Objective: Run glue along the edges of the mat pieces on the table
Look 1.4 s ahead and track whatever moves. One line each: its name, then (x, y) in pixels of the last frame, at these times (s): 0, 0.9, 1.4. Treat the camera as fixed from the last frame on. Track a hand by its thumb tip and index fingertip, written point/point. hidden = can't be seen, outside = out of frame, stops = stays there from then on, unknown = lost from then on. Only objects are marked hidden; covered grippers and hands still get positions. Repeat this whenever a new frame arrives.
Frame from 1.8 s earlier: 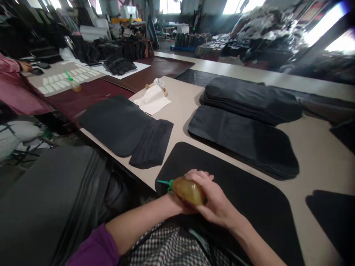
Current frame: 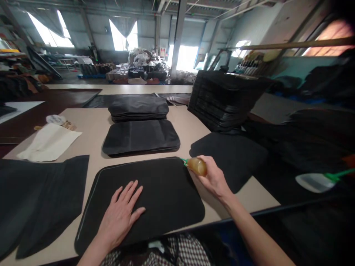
amber glue bottle with green nozzle: (196, 166) (254, 240) (184, 240)
left hand: (143, 208)/(144, 187) (142, 209)/(143, 188) (117, 196)/(123, 180)
right hand: (198, 171)/(197, 159) (249, 244)/(253, 222) (185, 252)/(187, 222)

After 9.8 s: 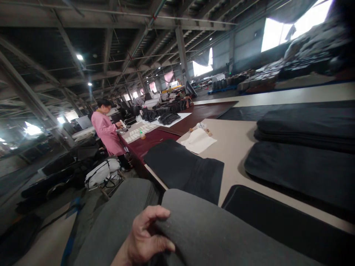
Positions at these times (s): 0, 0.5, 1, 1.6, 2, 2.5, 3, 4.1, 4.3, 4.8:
grey rounded mat piece: (227, 238) (238, 228) outside outside outside outside outside outside outside outside
left hand: (171, 250)/(165, 216) (166, 225)/(162, 204) (217, 212)/(216, 204) (234, 220)/(231, 211) (239, 212)/(237, 204) (242, 210)/(240, 204) (240, 210)/(241, 197) (231, 203)/(235, 191) (224, 197)/(229, 188) outside

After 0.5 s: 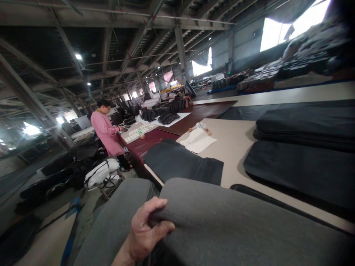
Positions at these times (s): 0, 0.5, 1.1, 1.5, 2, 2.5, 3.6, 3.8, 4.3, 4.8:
grey rounded mat piece: (239, 228) outside outside outside outside outside outside outside outside outside
left hand: (167, 225)/(162, 204) (217, 212)/(217, 204) (234, 220)/(232, 211) (239, 212)/(237, 203) (242, 210)/(241, 204) (240, 209)/(242, 196) (231, 203)/(236, 191) (225, 196)/(229, 188) outside outside/(281, 234)

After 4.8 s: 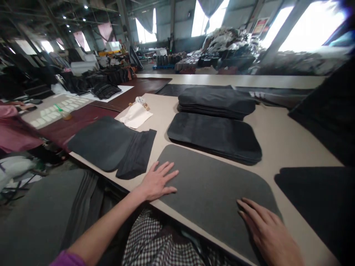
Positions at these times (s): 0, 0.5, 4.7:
amber glue bottle with green nozzle: outside outside (178, 186)
left hand: (175, 190)/(179, 172) (181, 183)/(185, 169) unknown
right hand: (242, 219)/(238, 203) (242, 212)/(237, 202) (170, 189)/(167, 175)

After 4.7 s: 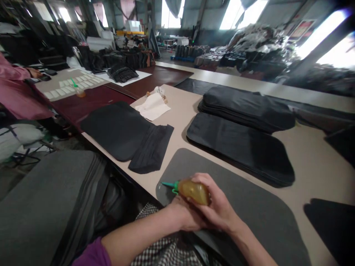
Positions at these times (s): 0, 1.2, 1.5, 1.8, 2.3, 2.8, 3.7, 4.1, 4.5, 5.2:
amber glue bottle with green nozzle: (192, 191) (216, 166) (236, 178) (269, 199) (330, 240) outside outside outside hidden (213, 231)
right hand: (193, 198)/(192, 183) (213, 169)/(216, 157) (232, 180)/(236, 168) (264, 202)/(270, 188) (328, 248)/(340, 231) outside outside outside unknown

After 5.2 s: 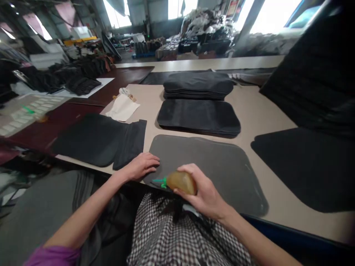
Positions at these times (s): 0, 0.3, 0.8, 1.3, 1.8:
amber glue bottle with green nozzle: (181, 183) (176, 182) (237, 195) (336, 231) outside
right hand: (178, 189)/(179, 173) (174, 187)/(170, 172) (238, 201)/(230, 182) (327, 238)/(323, 212) outside

